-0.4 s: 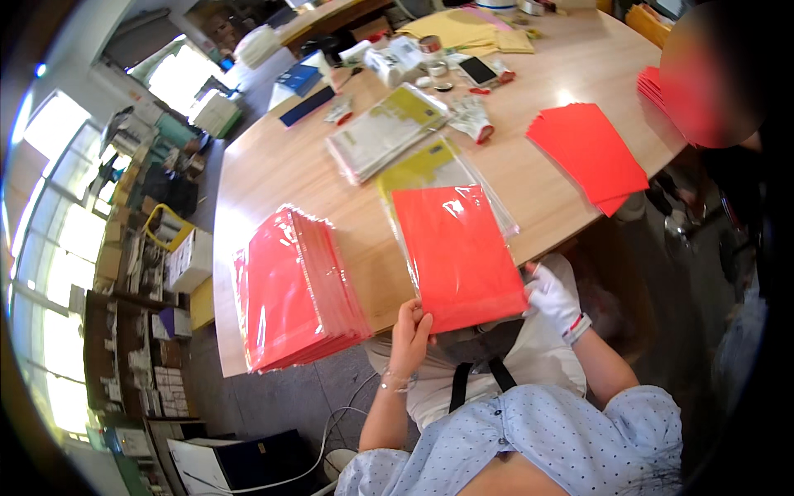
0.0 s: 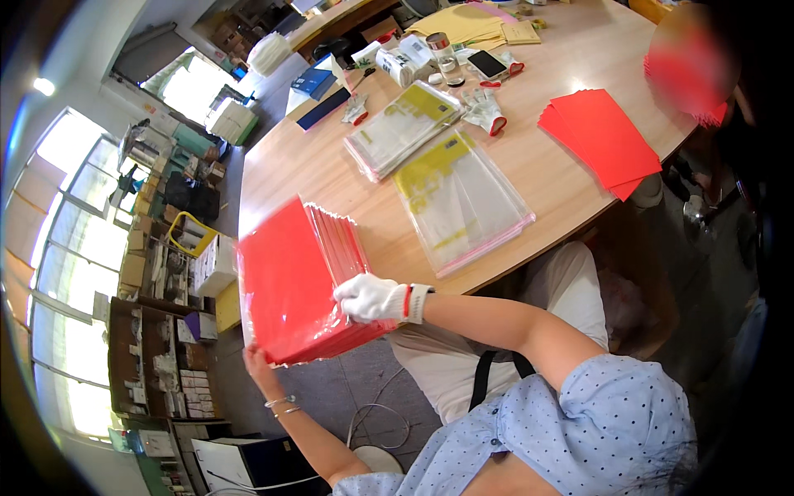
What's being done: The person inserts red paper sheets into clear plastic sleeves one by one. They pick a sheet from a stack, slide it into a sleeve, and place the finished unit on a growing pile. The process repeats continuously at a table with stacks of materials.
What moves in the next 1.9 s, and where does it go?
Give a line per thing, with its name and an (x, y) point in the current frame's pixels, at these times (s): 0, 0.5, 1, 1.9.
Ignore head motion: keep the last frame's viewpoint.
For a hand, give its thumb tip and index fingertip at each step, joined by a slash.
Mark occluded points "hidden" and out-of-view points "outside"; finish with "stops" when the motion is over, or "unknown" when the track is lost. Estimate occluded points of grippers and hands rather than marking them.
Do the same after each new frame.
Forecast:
red sheet in clear plastic sleeve: (288, 283) (308, 285) stops
red paper sheet: (605, 138) (605, 138) (609, 130) (553, 267)
left hand: (261, 348)/(259, 337) (269, 382)/(259, 378) (442, 274)/(442, 261) (451, 235)/(449, 233)
right hand: (349, 303)/(343, 302) (552, 217)/(550, 206) (616, 180)/(619, 179) (629, 263)/(618, 254)

